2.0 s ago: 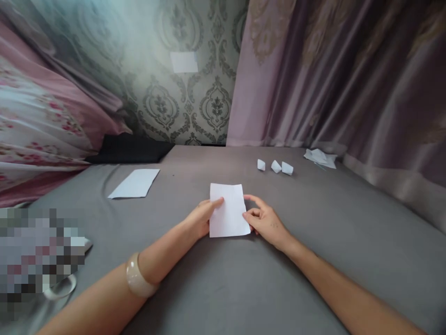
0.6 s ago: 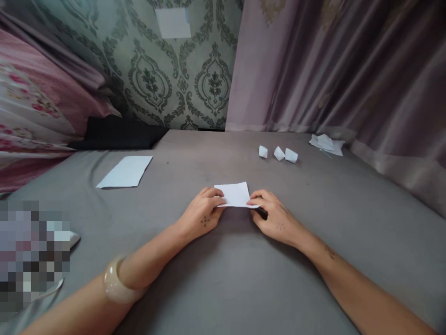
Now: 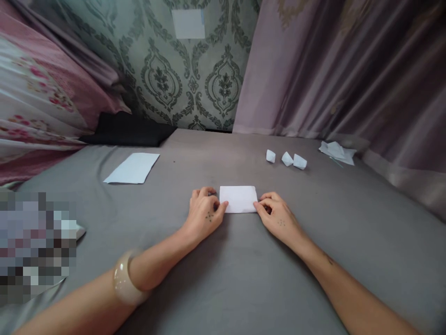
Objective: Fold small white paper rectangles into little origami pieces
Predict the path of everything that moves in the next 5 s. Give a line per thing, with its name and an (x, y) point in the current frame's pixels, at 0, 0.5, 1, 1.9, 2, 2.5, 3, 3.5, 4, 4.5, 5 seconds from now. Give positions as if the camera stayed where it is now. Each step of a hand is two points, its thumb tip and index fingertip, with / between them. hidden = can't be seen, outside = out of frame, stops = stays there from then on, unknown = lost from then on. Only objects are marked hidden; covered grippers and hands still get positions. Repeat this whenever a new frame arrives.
small white paper rectangle: (238, 199) (237, 200) (239, 201) (237, 201) (239, 201) (238, 197) (234, 203) (239, 206) (239, 201) (239, 211) (245, 206)
left hand: (226, 202)/(220, 213) (226, 203)/(219, 211) (228, 208)/(236, 207) (226, 219)/(218, 227) (221, 215)/(217, 222) (220, 206)/(232, 195) (220, 207)/(230, 203) (226, 215)/(234, 214) (229, 205)/(230, 208) (223, 194)/(223, 185) (231, 196)/(231, 203)
right hand: (255, 202)/(256, 213) (254, 203)/(260, 214) (255, 204)/(258, 214) (246, 196)/(247, 194) (245, 195)/(246, 189) (249, 204)/(251, 213) (241, 215)/(245, 203) (250, 216)/(236, 211) (247, 205)/(245, 214) (249, 210)/(241, 211) (260, 195)/(251, 195)

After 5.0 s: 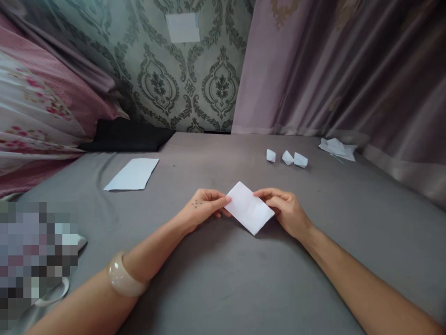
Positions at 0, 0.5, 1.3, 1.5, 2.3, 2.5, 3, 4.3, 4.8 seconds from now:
small white paper rectangle: (248, 208) (250, 215) (253, 209) (251, 209) (247, 215) (251, 227) (250, 225) (245, 200) (243, 209)
left hand: (233, 199)/(234, 206) (239, 204)/(235, 212) (236, 198)/(237, 205) (235, 197)/(234, 204) (241, 199)/(243, 207) (245, 208)/(246, 218) (244, 206)/(242, 217) (224, 204)/(233, 195) (229, 215)/(237, 213)
right hand: (262, 197)/(253, 196) (248, 196)/(248, 201) (253, 191)/(251, 194) (253, 191)/(250, 192) (248, 195)/(244, 195) (247, 197)/(242, 202) (250, 193)/(251, 201) (252, 198)/(254, 184) (247, 210)/(244, 196)

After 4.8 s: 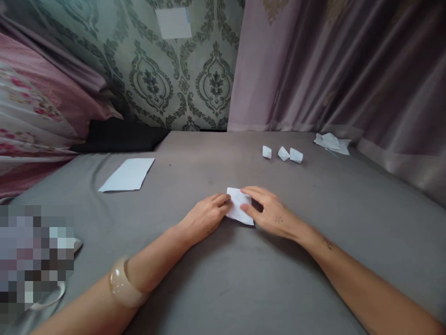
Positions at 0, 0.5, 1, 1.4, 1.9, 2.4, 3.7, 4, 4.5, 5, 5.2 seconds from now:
left hand: (226, 211)/(234, 209) (225, 213)/(232, 214) (230, 200)/(229, 205) (229, 197)/(228, 203) (230, 195)/(226, 205) (229, 195)/(225, 205) (228, 195)/(224, 203) (226, 194)/(230, 195) (224, 197)/(232, 197) stops
right hand: (243, 206)/(240, 193) (246, 215)/(238, 207) (246, 200)/(245, 211) (247, 197)/(246, 207) (246, 196)/(249, 205) (245, 195)/(249, 206) (250, 196)/(256, 203) (250, 199)/(238, 201) (236, 220)/(229, 201) (228, 222)/(227, 204) (230, 224)/(230, 203)

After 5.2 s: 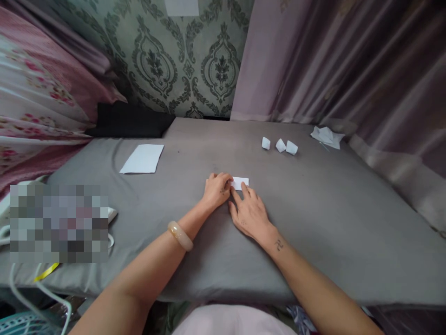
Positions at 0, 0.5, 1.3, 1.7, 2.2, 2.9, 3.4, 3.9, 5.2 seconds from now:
small white paper rectangle: (238, 183) (238, 184) (235, 178) (232, 175) (226, 177) stops
left hand: (229, 184)/(234, 182) (229, 185)/(233, 181) (229, 184)/(228, 182) (222, 183)/(227, 180) (217, 190)/(222, 177) (221, 185)/(223, 188) (220, 183)/(221, 185) (221, 182)/(220, 185) (222, 182)/(229, 179)
right hand: (231, 203)/(232, 187) (238, 201)/(240, 188) (240, 183)/(242, 170) (237, 181)/(230, 180) (236, 186)/(227, 184) (234, 179)/(232, 182) (233, 178)/(235, 180) (233, 177)/(235, 179) (239, 182)/(233, 179)

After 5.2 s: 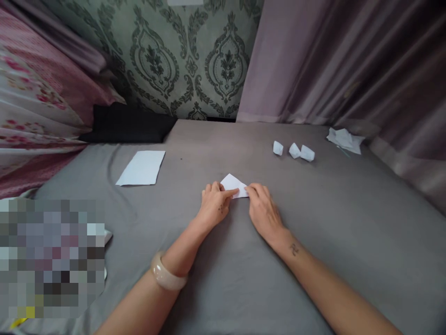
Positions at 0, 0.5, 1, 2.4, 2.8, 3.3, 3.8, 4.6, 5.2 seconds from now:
small white paper rectangle: (233, 187) (234, 187) (233, 186) (240, 200) (243, 197) stops
left hand: (230, 195)/(239, 190) (225, 194)/(223, 182) (221, 186)/(220, 187) (231, 212)/(240, 208) (246, 211)/(245, 212) (243, 204)/(242, 206) (244, 202)/(237, 207) (236, 198)/(233, 202) (236, 198)/(233, 202)
right hand: (251, 196)/(243, 191) (233, 207)/(234, 193) (237, 200)/(235, 192) (254, 209)/(245, 209) (260, 214)/(247, 213) (263, 215)/(248, 214) (265, 215)/(246, 211) (261, 214)/(245, 213) (259, 213)/(245, 213)

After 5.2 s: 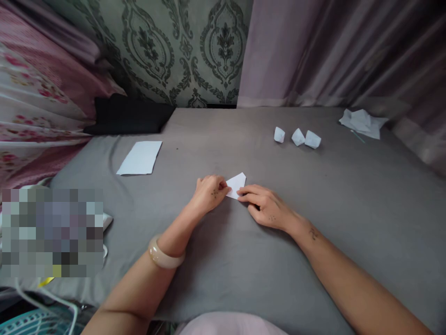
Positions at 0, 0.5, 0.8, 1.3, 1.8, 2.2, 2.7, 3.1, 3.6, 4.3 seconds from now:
left hand: (229, 188)/(226, 192) (231, 187)/(227, 191) (231, 187)/(226, 191) (230, 189)/(226, 193) (231, 187)/(227, 192) (231, 188)/(226, 192) (232, 187)/(227, 192) (227, 187)/(228, 187) (245, 214)/(238, 193) (225, 204)/(222, 196)
right hand: (251, 203)/(236, 203) (251, 203)/(236, 203) (254, 199)/(236, 195) (255, 199)/(236, 194) (253, 200)/(235, 196) (242, 199)/(235, 203) stops

